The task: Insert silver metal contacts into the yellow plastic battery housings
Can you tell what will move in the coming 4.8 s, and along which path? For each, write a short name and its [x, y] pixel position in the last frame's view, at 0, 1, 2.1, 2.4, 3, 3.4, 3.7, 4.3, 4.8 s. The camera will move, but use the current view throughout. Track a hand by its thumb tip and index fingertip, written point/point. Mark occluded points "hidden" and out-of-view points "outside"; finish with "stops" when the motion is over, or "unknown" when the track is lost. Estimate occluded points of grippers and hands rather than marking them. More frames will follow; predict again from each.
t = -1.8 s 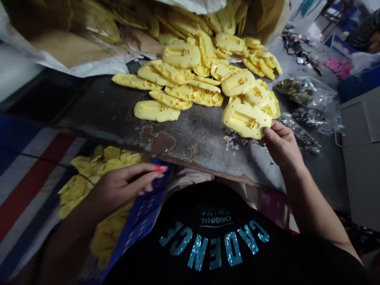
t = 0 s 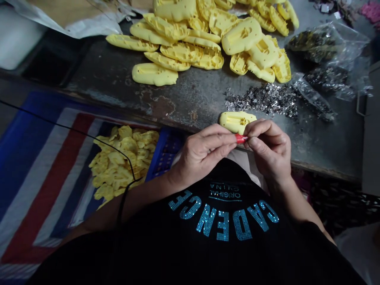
yellow plastic battery housing: [237, 121] [237, 121] [237, 123] [239, 122] [243, 115] [215, 139] [206, 133] [228, 132] [230, 137]
small silver metal contact: hidden hidden hidden hidden hidden hidden [268, 130] [252, 126] [249, 126]
left hand: [236, 147]/[246, 143] [235, 152]/[253, 150] [206, 138]/[210, 131] [215, 137]/[212, 130] [229, 135]/[221, 117] [205, 138]/[200, 133] [196, 116]/[194, 125] [218, 122]/[213, 130] [222, 129]/[215, 136]
right hand: [248, 140]/[249, 140] [242, 148]/[234, 147] [246, 134]/[247, 118] [240, 132]/[246, 113] [250, 124]/[255, 116] [242, 142]/[242, 125] [269, 132]/[266, 132] [254, 132]/[252, 130] [255, 134]/[249, 131]

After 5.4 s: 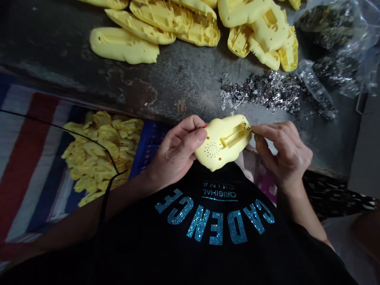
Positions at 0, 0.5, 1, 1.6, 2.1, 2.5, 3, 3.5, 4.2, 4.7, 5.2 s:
yellow plastic battery housing: [223, 142] [225, 143] [246, 148] [260, 170] [238, 135] [230, 146] [231, 136] [232, 136] [229, 144] [229, 148] [231, 144]
small silver metal contact: [246, 126] [243, 127] hidden hidden hidden hidden [216, 141] [218, 139] hidden hidden hidden
small silver metal contact: hidden hidden hidden hidden hidden hidden [275, 125] [274, 130] [243, 142] stops
left hand: [211, 129]/[205, 136] [212, 133]/[206, 139] [241, 178]/[239, 159] [241, 218]/[280, 151] [231, 152]/[222, 127] [227, 143]/[221, 132] [226, 130]/[214, 134] [232, 127]/[214, 132] [232, 134]/[214, 140] [231, 134]/[213, 143] [227, 135]/[213, 142]
right hand: [258, 136]/[248, 128] [256, 135]/[252, 125] [251, 143]/[257, 130] [270, 159]/[288, 146] [250, 145]/[259, 138] [242, 151]/[241, 134] [280, 130]/[276, 126] [276, 132]/[275, 129] [246, 148]/[242, 145] [247, 152]/[237, 150] [260, 144]/[255, 138]

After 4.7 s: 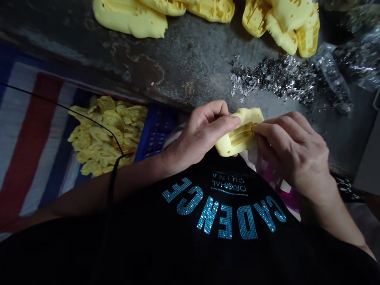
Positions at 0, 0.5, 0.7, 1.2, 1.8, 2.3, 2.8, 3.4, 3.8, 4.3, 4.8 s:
yellow plastic battery housing: [239, 132] [241, 129] [244, 127] [244, 127] [243, 124] [243, 125] [248, 119] [247, 122] [243, 125] stops
left hand: [243, 117]/[222, 127] [238, 119]/[222, 126] [240, 119]/[223, 126] [238, 120]/[222, 127] [236, 118]/[220, 125] [238, 120]/[217, 128] [248, 135]/[226, 137] [248, 133]/[226, 138] [239, 120]/[219, 128] [237, 118]/[220, 126] [239, 124]/[221, 131]
right hand: [258, 139]/[247, 136] [271, 132]/[267, 123] [266, 132]/[257, 126] [261, 136]/[255, 126] [258, 134]/[250, 122] [259, 134]/[254, 125] [256, 126]/[255, 130] [254, 125]/[257, 133] [264, 130]/[259, 127] [256, 137]/[251, 126] [261, 135]/[259, 132]

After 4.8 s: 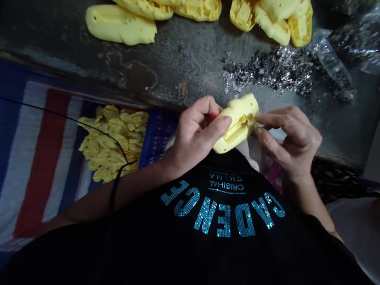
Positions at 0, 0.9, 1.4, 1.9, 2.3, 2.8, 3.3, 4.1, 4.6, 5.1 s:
yellow plastic battery housing: [236, 123] [240, 124] [239, 124] [239, 124] [246, 127] [276, 150] [269, 148] [188, 104] [178, 91] [198, 99]
small silver metal contact: hidden hidden hidden hidden hidden hidden hidden [171, 104] [160, 92] [185, 100]
small silver metal contact: [245, 123] [251, 127] [249, 124] [247, 129] hidden hidden hidden [198, 107] [189, 93] [208, 104]
left hand: [231, 120]/[214, 128] [241, 130]/[220, 134] [242, 126]/[219, 132] [245, 133]/[223, 135] [250, 148]/[236, 140] [248, 176]/[284, 142] [246, 172]/[271, 147] [165, 102]/[161, 100] [153, 90]/[151, 92] [182, 98]/[174, 96]
right hand: [256, 130]/[253, 126] [258, 128]/[263, 133] [252, 125]/[258, 134] [246, 134]/[253, 103] [242, 134]/[250, 106] [274, 153]/[297, 121] [277, 159]/[294, 118] [241, 108]/[234, 104] [240, 117]/[235, 113] [244, 136]/[242, 134]

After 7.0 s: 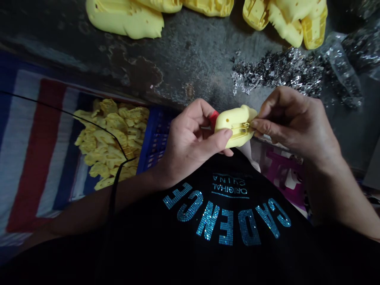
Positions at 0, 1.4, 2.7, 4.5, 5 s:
yellow plastic battery housing: [236, 127] [238, 122] [253, 134] hidden hidden
yellow plastic battery housing: [159, 4] [159, 4] [159, 4] outside [195, 51]
left hand: [236, 132]/[219, 125] [238, 131]/[217, 124] [250, 159]/[239, 126] [96, 124]/[94, 122] unknown
right hand: [247, 133]/[262, 121] [249, 124]/[258, 131] [258, 137]/[264, 111] outside/[185, 9] [238, 136]/[234, 119]

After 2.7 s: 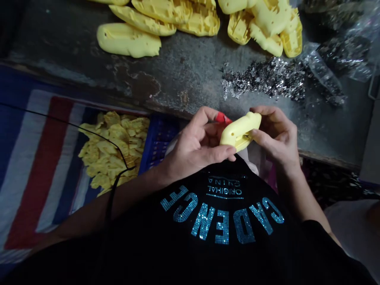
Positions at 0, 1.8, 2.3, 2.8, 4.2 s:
yellow plastic battery housing: [142, 21] outside [184, 54] [229, 106] [234, 110]
small silver metal contact: hidden hidden hidden [265, 107] [251, 115]
left hand: [237, 153]/[227, 125] [101, 132]/[99, 131] unknown
right hand: [246, 135]/[251, 112] [164, 26]/[178, 33] [229, 135]/[224, 121] [270, 110]/[269, 105] [256, 125]/[249, 122]

